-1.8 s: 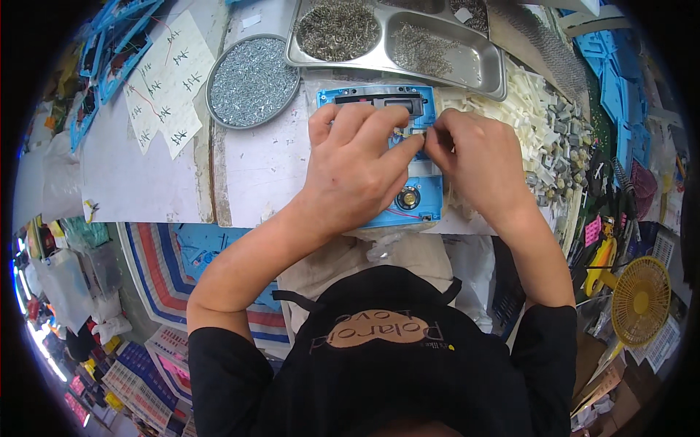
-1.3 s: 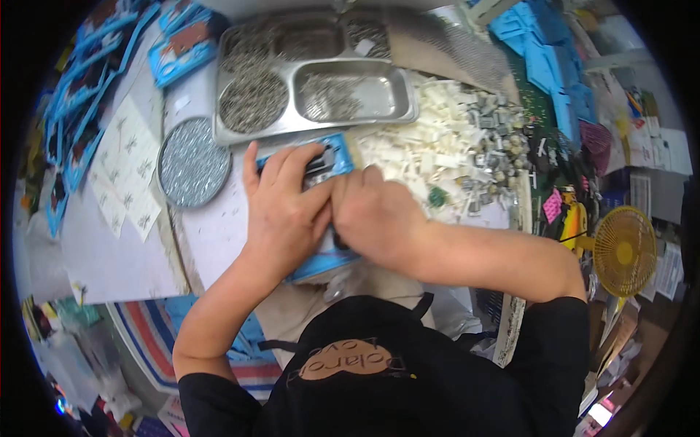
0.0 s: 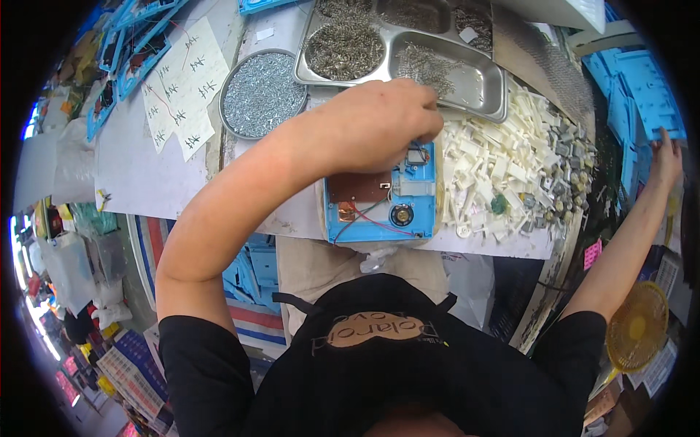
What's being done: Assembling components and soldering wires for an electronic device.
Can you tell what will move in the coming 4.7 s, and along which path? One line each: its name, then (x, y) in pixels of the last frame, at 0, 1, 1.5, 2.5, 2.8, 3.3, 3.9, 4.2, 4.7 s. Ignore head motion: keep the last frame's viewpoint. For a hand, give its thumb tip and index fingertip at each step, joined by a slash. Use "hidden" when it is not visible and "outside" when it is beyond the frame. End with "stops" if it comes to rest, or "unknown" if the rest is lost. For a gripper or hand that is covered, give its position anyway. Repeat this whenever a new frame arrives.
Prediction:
blue plastic back cover: (654, 98) (375, 143) (377, 174) stops
left hand: (403, 137)/(425, 130) (344, 169)/(325, 127) (353, 196)/(319, 136) (256, 115)/(253, 112) (259, 110)/(251, 112) (306, 132)/(303, 132) (336, 137)/(316, 136) (253, 112)/(243, 108) (250, 99)/(240, 106)
right hand: (662, 126)/(665, 129) (436, 202)/(453, 140) (421, 209)/(426, 168) (343, 123)/(340, 110) (276, 89)/(274, 80) (374, 77)/(375, 69) (429, 105)/(429, 95) (286, 76)/(294, 70) (361, 89)/(364, 80)

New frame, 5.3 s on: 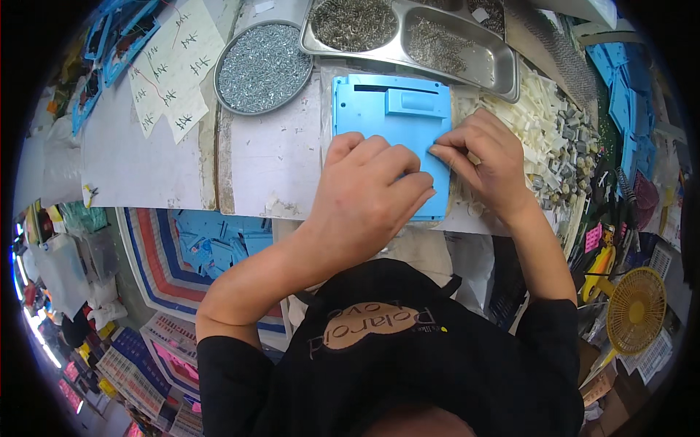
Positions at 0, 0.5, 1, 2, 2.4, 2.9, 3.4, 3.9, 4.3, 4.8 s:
gray electric screwdriver: hidden hidden hidden (595, 216) (593, 313) (537, 319) (507, 283) (534, 146) outside outside
left hand: (417, 192)/(422, 183) (317, 104)/(310, 88) (263, 69)/(257, 68) (271, 70)/(263, 67) (250, 50)/(235, 65) (403, 197)/(397, 192) (401, 200)/(392, 195) (398, 199)/(392, 193) (400, 200)/(395, 193) (400, 205)/(397, 195)
right hand: (436, 151)/(446, 142) (552, 73)/(553, 59) unknown

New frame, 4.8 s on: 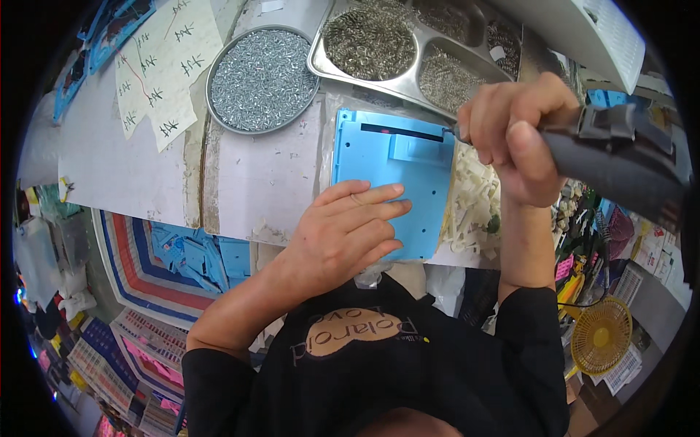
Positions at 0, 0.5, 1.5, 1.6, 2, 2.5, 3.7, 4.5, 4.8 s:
gray electric screwdriver: (585, 151) (583, 244) (571, 311) (560, 315) (542, 332) (516, 81) (503, 309) (413, 325) (421, 338)
left hand: (392, 241)/(391, 233) (397, 238)/(387, 233) (399, 241)/(388, 232) (397, 242)/(382, 233) (385, 243)/(368, 233) (330, 181)/(307, 189) (355, 202)/(353, 193) (262, 77)/(256, 74) (305, 179)/(297, 175)
right hand: (527, 131)/(527, 131) (531, 261)/(530, 221) (549, 391)/(566, 338) (535, 390)/(546, 332) (526, 393)/(534, 329) (505, 72)/(434, 26) (515, 358)/(471, 253) (324, 314)/(350, 253) (301, 294)/(325, 261)

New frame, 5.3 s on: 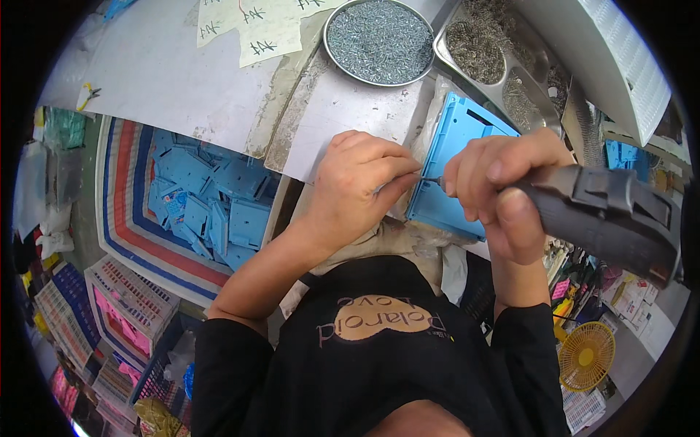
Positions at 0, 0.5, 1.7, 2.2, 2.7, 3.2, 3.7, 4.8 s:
gray electric screwdriver: (574, 208) (566, 192) (617, 102) (598, 153) (611, 206) (604, 222) (598, 217) (568, 281)
left hand: (406, 180)/(410, 169) (395, 165)/(390, 154) (596, 228)/(613, 234) (422, 183)/(413, 175) (431, 200)/(419, 198) (426, 207)/(422, 209) (415, 201)/(411, 194) (403, 214)/(429, 179)
right hand: (506, 200)/(499, 161) (460, 176)/(469, 153) (518, 173)/(522, 130) (551, 160)/(532, 143) (605, 214)/(583, 182) (561, 219)/(547, 179) (554, 208)/(539, 180) (511, 296)/(505, 251)

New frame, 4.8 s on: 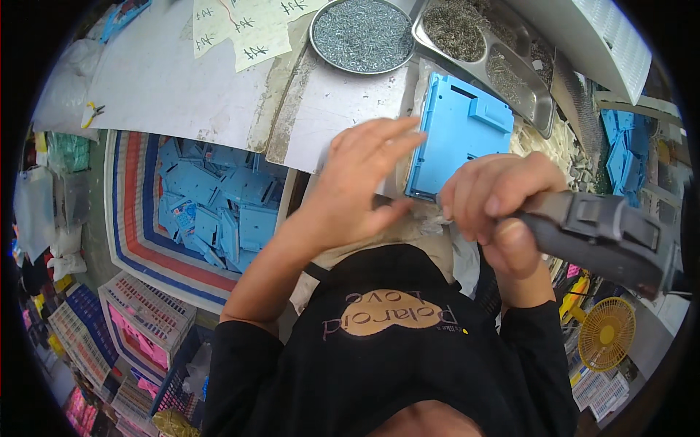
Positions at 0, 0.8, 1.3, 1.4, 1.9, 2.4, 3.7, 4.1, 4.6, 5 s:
blue device chassis with circuit board: (459, 146) (459, 146) (459, 146) (459, 146) (205, 198) hidden hidden hidden hidden hidden
blue plastic back cover: (462, 142) (462, 142) (462, 142) (462, 142) (204, 195) hidden hidden hidden hidden hidden
gray electric screwdriver: (574, 232) (605, 188) (597, 220) (603, 226) (638, 186) (633, 140) (617, 40) stops
blue device chassis with circuit board: outside outside outside outside outside outside (443, 152) (452, 146) (458, 146) (458, 146)
left hand: (401, 191)/(421, 152) (463, 177)/(480, 162) (462, 173)/(479, 155) (468, 150)/(484, 128) (202, 215)/(199, 227) outside (429, 217)/(449, 197) (446, 206)/(456, 183) (446, 241)/(459, 229) (377, 211)/(373, 208)
right hand: (509, 233)/(498, 196) (590, 159)/(586, 145) (574, 194)/(566, 186) (585, 201)/(576, 190) (638, 168)/(632, 149) (616, 144)/(629, 112) (489, 165)/(496, 155) (497, 133)/(501, 145) (486, 248)/(486, 220) (412, 208)/(420, 183)

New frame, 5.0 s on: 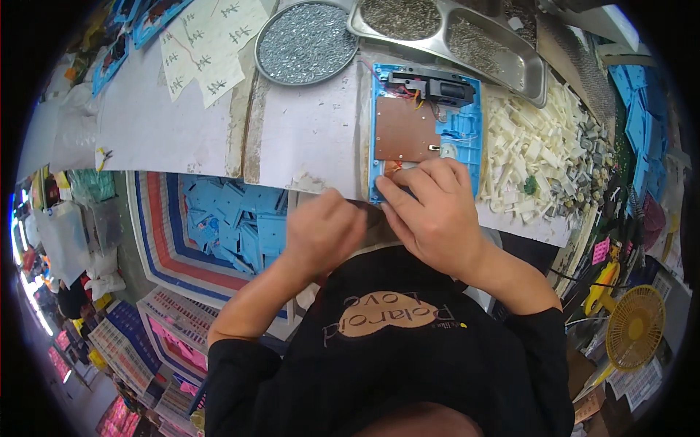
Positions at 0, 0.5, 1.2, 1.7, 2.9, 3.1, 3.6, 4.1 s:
small white plastic lever: hidden hidden hidden hidden hidden hidden (555, 108) (558, 75)
left hand: (357, 215)/(351, 213) (369, 211)/(370, 199) (375, 215)/(375, 205) (377, 207)/(380, 195) (368, 212)/(374, 197) (408, 175)/(413, 161) (525, 62)/(526, 50) (548, 77)/(547, 65)
right hand: (386, 210)/(386, 184) (419, 211)/(424, 188) unknown

